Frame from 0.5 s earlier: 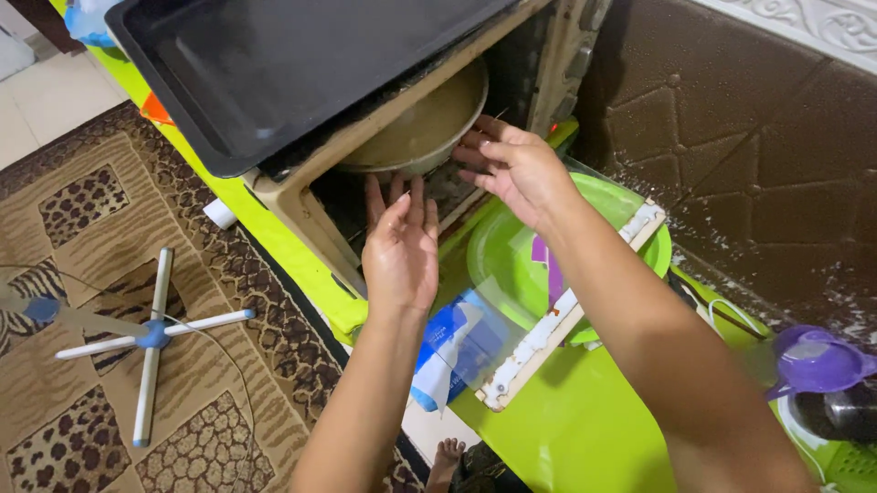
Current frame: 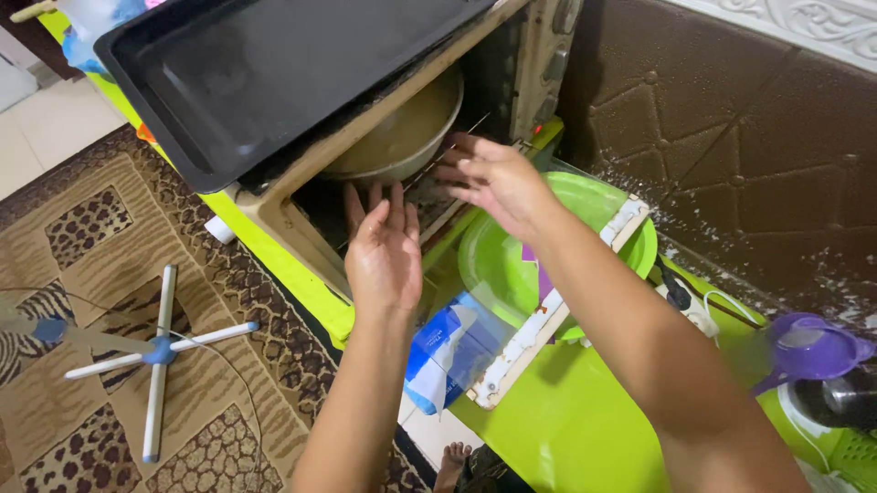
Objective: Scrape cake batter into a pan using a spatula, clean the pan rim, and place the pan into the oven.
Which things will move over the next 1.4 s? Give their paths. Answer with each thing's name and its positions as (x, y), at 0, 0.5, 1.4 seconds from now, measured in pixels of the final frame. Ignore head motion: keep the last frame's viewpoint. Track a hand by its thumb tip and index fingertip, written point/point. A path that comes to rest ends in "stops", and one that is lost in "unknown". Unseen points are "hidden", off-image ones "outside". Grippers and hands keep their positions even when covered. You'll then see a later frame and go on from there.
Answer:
glass oven door with white handle: (510, 277) (510, 277) (519, 253)
left hand: (381, 210)/(349, 185) (470, 462)/(483, 457) (514, 362)/(493, 330)
right hand: (466, 164)/(450, 135) (662, 261)/(647, 244) (638, 241)/(632, 226)

